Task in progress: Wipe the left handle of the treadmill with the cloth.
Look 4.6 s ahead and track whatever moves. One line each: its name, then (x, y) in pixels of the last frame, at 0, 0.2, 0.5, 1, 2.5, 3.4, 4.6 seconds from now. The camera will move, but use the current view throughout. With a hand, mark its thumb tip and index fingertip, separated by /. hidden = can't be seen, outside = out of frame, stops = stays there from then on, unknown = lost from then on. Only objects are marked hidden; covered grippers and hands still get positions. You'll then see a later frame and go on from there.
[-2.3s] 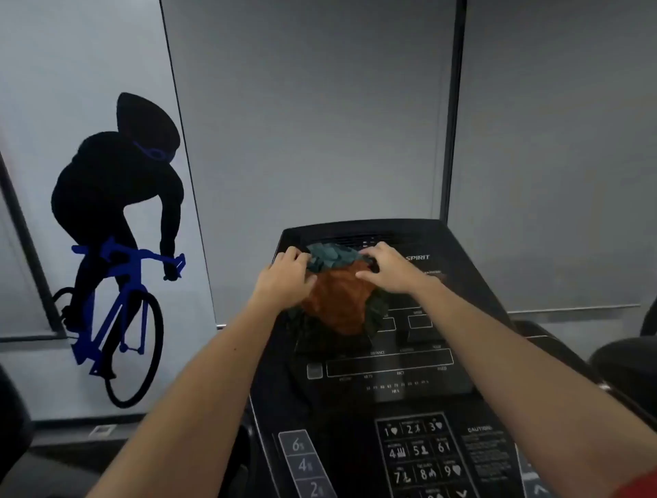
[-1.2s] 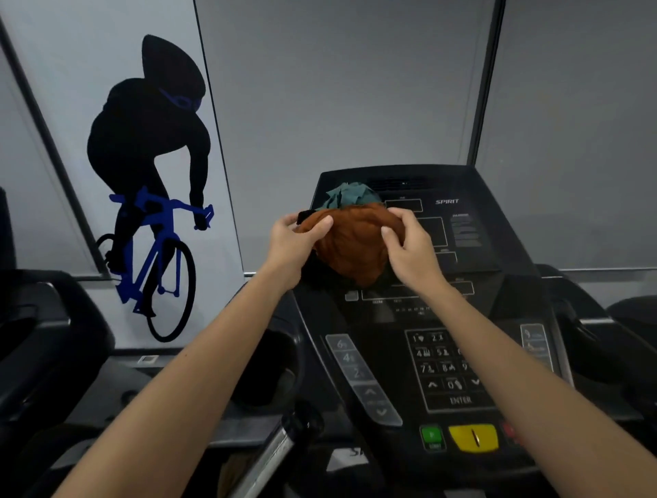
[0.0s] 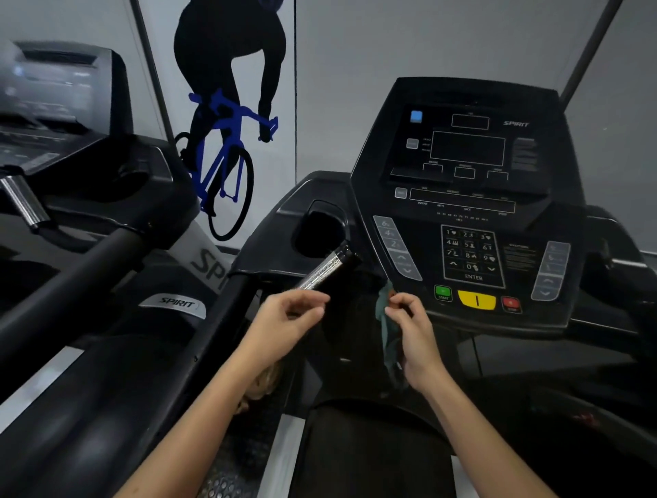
orange and green cloth: (378, 334) (377, 306) (370, 261) (361, 270) (361, 273) (356, 258) (355, 263)
left hand: (323, 310)/(332, 298) (303, 299)/(300, 272) (316, 306)/(304, 265) (317, 305)/(312, 270) stops
right hand: (383, 307)/(382, 302) (396, 280)/(403, 268) (379, 248)/(367, 231) (367, 258)/(351, 251) (366, 247)/(345, 249) (353, 241)/(339, 233) (351, 245)/(336, 234)

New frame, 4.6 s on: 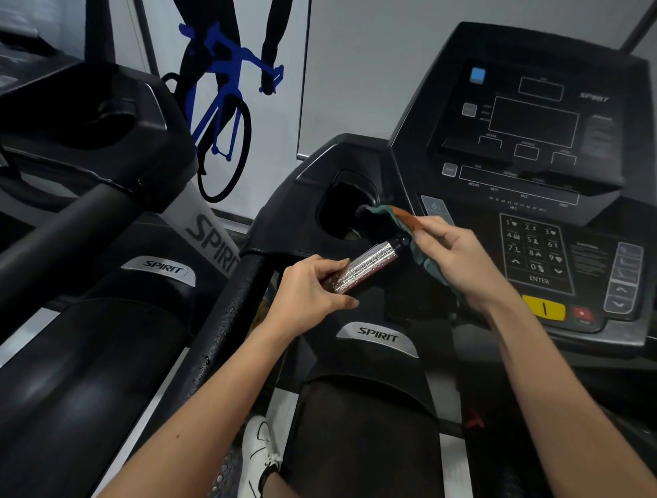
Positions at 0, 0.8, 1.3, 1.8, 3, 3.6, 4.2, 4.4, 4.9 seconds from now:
orange and green cloth: (416, 257) (424, 274) (416, 269) (410, 251) (419, 264) (425, 273) (429, 274) stops
right hand: (410, 233)/(395, 219) (421, 259)/(419, 241) (418, 241)/(404, 229) (408, 225)/(392, 222) (422, 252)/(405, 229) (421, 261)/(415, 241) (422, 247)/(412, 233) stops

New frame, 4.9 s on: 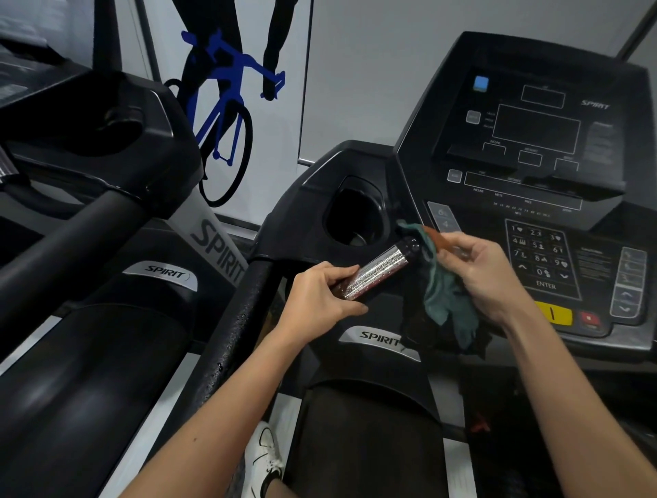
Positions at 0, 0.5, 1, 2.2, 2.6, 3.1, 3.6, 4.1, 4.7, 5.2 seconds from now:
orange and green cloth: (439, 282) (435, 274) (395, 292) (377, 240) (356, 253) (356, 252) (348, 258) (333, 266) (332, 266) (319, 275)
left hand: (369, 309)/(358, 262) (370, 309)/(358, 262) (383, 311)/(370, 296) (395, 242)/(417, 222) (358, 261)/(383, 249) (364, 257)/(389, 244) (366, 247)/(383, 242) (348, 270)/(362, 261) (339, 270)/(354, 262) (332, 277)/(347, 267)
right hand: (431, 254)/(422, 242) (427, 241)/(414, 234) (412, 291)/(414, 280) (419, 252)/(415, 233) stops

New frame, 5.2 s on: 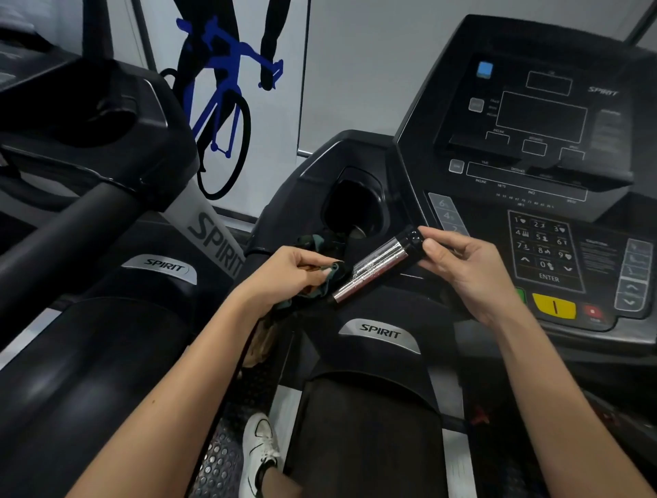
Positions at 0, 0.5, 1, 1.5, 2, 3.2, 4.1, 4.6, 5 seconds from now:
orange and green cloth: (316, 269) (308, 269) (307, 276) (313, 301) (329, 286) (331, 299) (379, 277) (359, 272) (325, 278)
left hand: (330, 271)/(345, 260) (324, 276)/(336, 265) (326, 275)/(329, 260) (343, 290)/(342, 271) (373, 291)/(377, 268) (354, 283)/(374, 274) (391, 244)/(388, 227) (378, 242)/(394, 237) (335, 267)/(363, 262)

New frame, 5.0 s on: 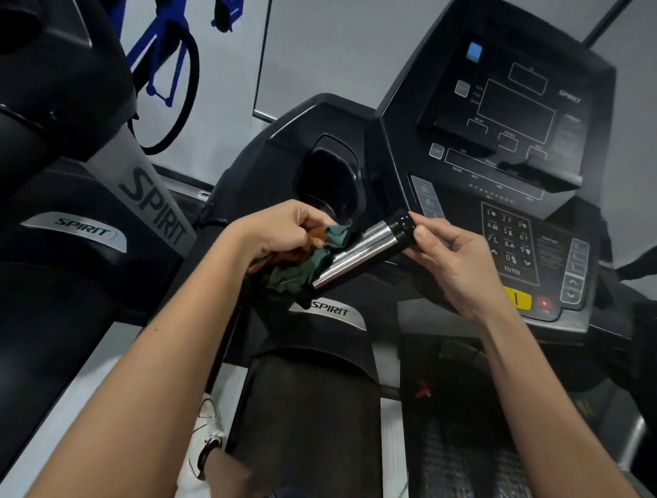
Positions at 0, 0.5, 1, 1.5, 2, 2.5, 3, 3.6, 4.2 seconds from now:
orange and green cloth: (300, 259) (318, 256) (346, 268) (358, 264) (370, 249) (304, 253) (341, 249) (354, 241) (327, 267)
left hand: (310, 247)/(345, 244) (338, 240)/(361, 239) (347, 278)/(367, 219) (368, 277)/(373, 224) (375, 230)/(389, 214) (314, 247)/(348, 241) (365, 226)/(379, 233) (382, 213)/(393, 217) (335, 264)/(329, 237)

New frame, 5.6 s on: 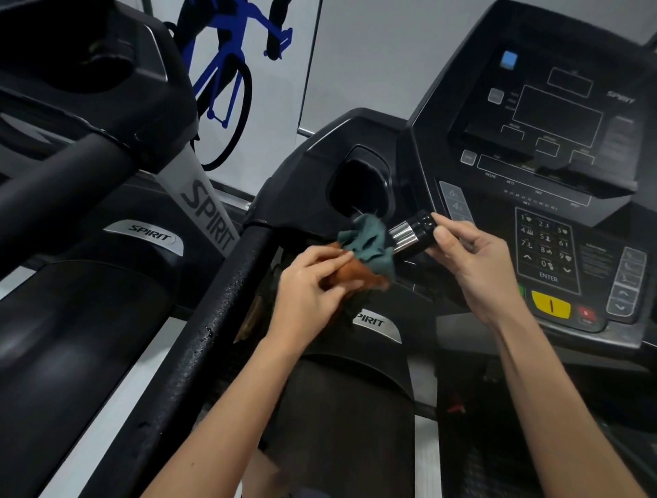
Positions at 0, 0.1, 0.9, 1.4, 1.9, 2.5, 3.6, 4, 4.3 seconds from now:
orange and green cloth: (351, 262) (365, 257) (346, 265) (395, 243) (417, 270) (414, 269) (430, 253) (432, 232) (438, 251)
left hand: (359, 279)/(351, 248) (370, 268)/(365, 242) (363, 286)/(351, 257) (410, 275)/(403, 227) (384, 272)/(383, 262) (379, 275)/(365, 241) (369, 279)/(364, 241) stops
right hand: (434, 230)/(433, 208) (434, 231)/(431, 209) (434, 230)/(433, 207) (427, 234)/(436, 218) (436, 205)/(435, 185) (430, 211)/(420, 215) (440, 231)/(434, 209) (426, 213)/(421, 218) (441, 226)/(431, 213)

